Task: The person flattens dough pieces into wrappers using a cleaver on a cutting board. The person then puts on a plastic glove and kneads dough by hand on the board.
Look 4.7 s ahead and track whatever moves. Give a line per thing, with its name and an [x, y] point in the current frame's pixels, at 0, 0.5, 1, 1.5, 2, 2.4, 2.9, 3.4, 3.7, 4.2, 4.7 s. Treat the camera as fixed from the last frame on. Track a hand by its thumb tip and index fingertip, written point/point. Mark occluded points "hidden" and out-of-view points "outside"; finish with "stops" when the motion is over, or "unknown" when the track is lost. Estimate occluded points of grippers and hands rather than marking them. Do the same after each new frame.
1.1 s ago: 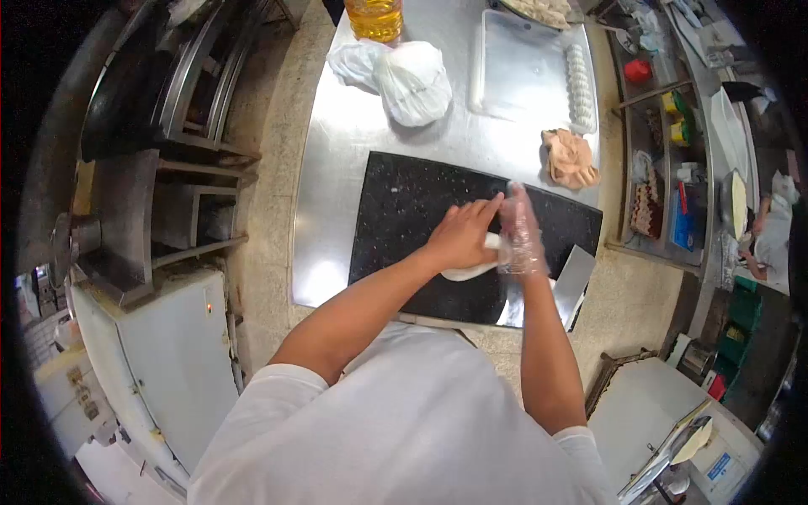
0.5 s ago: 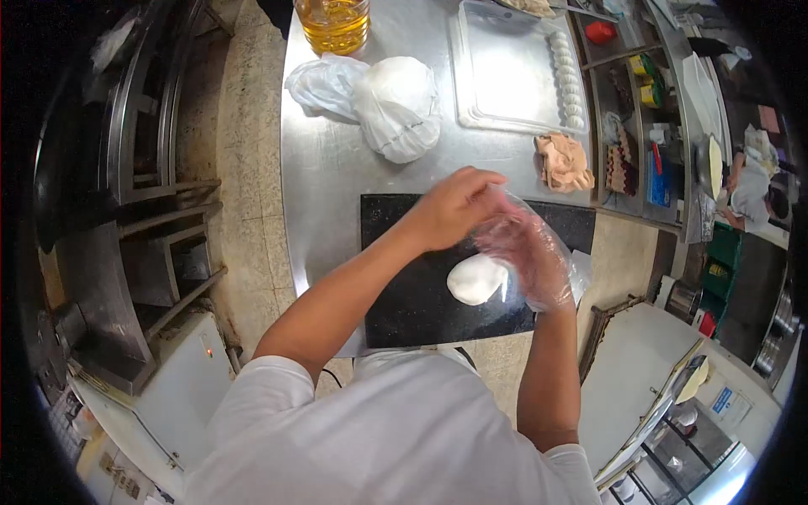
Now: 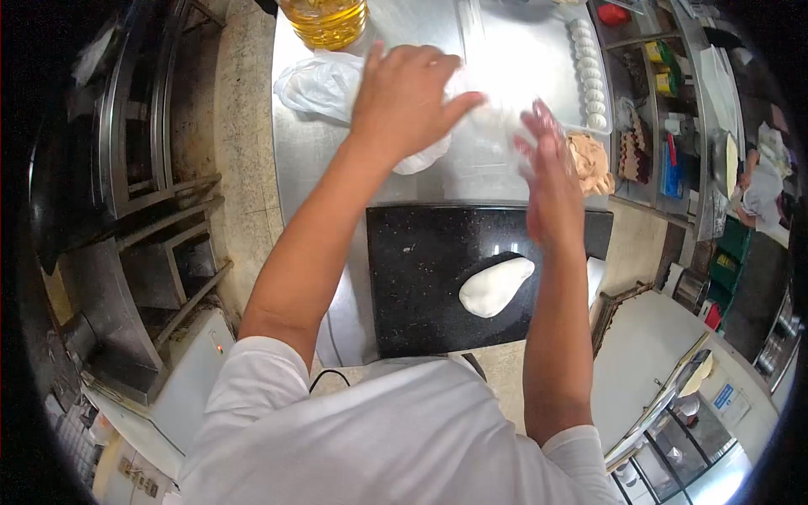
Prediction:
steel cleaver with black handle: [596, 276] [596, 276] [584, 287] [568, 262] [547, 312] [518, 316] [390, 337] [357, 342] [366, 340] [414, 318] [485, 286]
filled white plastic bag: [414, 124] [422, 114] [410, 106] stops
clear plastic glove: [490, 111] [452, 122] [470, 134] hidden hidden hidden hidden hidden hidden hidden hidden
left hand: [484, 86]/[459, 70] [455, 60]/[448, 53] [432, 285]/[420, 242] [376, 358]/[371, 349] [399, 381]/[397, 363] [420, 406]/[429, 390] [366, 383]/[358, 380] [296, 344]/[302, 344] [345, 385]/[345, 386] [274, 342]/[273, 341] [269, 328]/[264, 318]
right hand: [537, 134]/[537, 108] [470, 129]/[436, 135] [585, 315]/[576, 301] [561, 324]/[564, 322] [536, 371]/[534, 368] [498, 362]/[508, 360] [389, 390]/[397, 380] [370, 407]/[376, 390] [378, 405]/[383, 394] [416, 387]/[425, 379] [489, 354]/[496, 351]

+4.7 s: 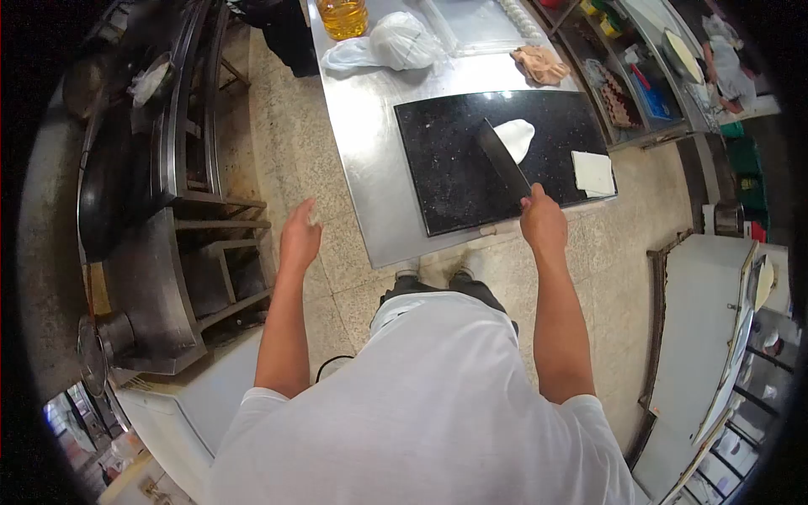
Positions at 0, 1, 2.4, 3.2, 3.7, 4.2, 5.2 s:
steel cleaver with black handle: [504, 160] [530, 203] [332, 238] [612, 208] [595, 163] [592, 152] [588, 135]
lump of white dough: [515, 139] [515, 139] [515, 139] [515, 139] [515, 139] [515, 139] [514, 157]
left hand: [317, 216]/[313, 205] [570, 226]/[552, 223] [277, 200]/[281, 210] [302, 243]/[299, 239] [359, 242]/[347, 235] [367, 180]/[369, 172] [315, 184]/[324, 183]
right hand: [528, 201]/[534, 199] [532, 257]/[548, 239] [385, 276]/[389, 258] [577, 229]/[558, 248] [592, 195]/[595, 205] [598, 195]/[608, 201] [486, 146]/[500, 131]

